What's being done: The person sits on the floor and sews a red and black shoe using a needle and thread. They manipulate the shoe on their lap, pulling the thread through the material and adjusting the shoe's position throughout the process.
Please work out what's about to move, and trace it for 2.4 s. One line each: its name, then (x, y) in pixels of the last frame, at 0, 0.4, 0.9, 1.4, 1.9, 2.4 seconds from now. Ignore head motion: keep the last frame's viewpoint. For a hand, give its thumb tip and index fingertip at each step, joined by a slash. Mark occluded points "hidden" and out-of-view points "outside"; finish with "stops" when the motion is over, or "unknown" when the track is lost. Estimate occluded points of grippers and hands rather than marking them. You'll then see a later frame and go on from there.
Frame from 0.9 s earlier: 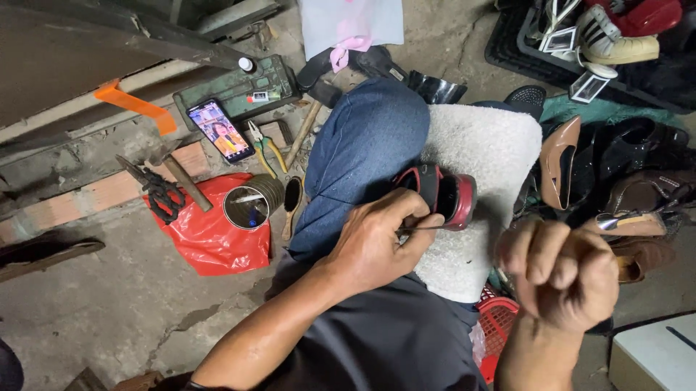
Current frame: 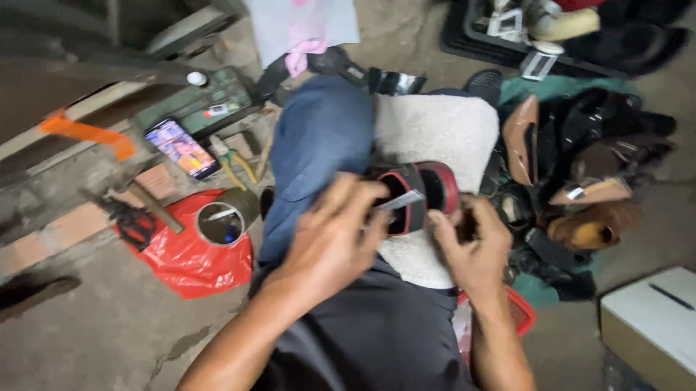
red and black shoe: (411, 198) (413, 193) (415, 193) (417, 189) (413, 179) (408, 188)
sewing awl with wooden handle: (386, 205) (417, 209) (424, 209) (421, 199) (405, 197) (389, 194)
left hand: (378, 218)/(383, 196) (392, 246)/(416, 210) (401, 239)/(423, 209) (392, 225)/(417, 201) (414, 208)/(427, 178) (369, 194)/(368, 157)
right hand: (430, 213)/(450, 209) (441, 207)/(447, 204) (447, 209)/(448, 205) (437, 204)/(452, 196) (429, 211)/(441, 194) (424, 200)/(445, 195)

